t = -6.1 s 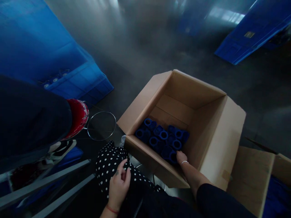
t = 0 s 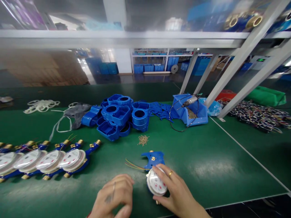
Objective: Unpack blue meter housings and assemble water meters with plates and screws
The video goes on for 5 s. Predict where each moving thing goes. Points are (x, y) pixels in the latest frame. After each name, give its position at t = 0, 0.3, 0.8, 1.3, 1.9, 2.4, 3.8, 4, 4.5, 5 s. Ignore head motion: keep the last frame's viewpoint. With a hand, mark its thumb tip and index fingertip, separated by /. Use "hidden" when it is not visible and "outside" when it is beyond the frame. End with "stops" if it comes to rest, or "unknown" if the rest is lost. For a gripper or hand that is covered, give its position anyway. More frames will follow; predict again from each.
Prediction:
water meter with white dial: (157, 180) (180, 176) (185, 175) stops
blue plastic plate: (154, 159) (175, 155) stops
blue meter housing: (140, 115) (140, 115) (142, 111) (140, 141) (145, 147) (157, 147) (158, 147) (159, 148) (166, 152) (171, 156)
left hand: (132, 198)/(130, 200) (136, 151)/(135, 142) (145, 120)/(137, 116) (119, 150)/(126, 155) (137, 155)/(139, 151) (143, 154)/(149, 147) (143, 145)/(152, 145) (145, 146)/(154, 148) (155, 154)/(153, 149) (162, 162)/(155, 151)
right hand: (160, 197)/(153, 168) (180, 186)/(176, 164) (191, 188)/(195, 168) (157, 166)/(155, 161) (167, 158)/(162, 151) (166, 158)/(162, 155) (163, 152)/(161, 155) (163, 151)/(162, 155) (165, 156)/(161, 156) (169, 157)/(165, 158)

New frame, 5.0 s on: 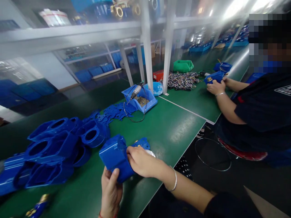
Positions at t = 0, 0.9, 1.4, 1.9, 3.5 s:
water meter with white dial: (149, 154) (149, 154) (149, 154) (149, 154) (143, 161)
blue meter housing: (117, 158) (134, 158) (135, 156) (141, 154) (142, 155)
left hand: (117, 167)/(115, 158) (130, 156)/(126, 149) (127, 145)/(126, 148) (125, 144)/(129, 146) (133, 147)/(133, 150)
right hand: (128, 155)/(125, 158) (142, 150)/(146, 138) (141, 140)/(144, 133) (139, 132)/(137, 133) (144, 135)/(143, 134)

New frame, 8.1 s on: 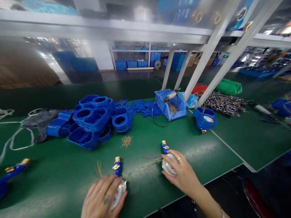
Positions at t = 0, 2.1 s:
water meter with white dial: (170, 164) (189, 172)
water meter with white dial: (116, 193) (145, 185)
left hand: (119, 191)/(121, 181) (122, 149)/(123, 145)
right hand: (166, 169)/(162, 156) (153, 201)/(149, 194)

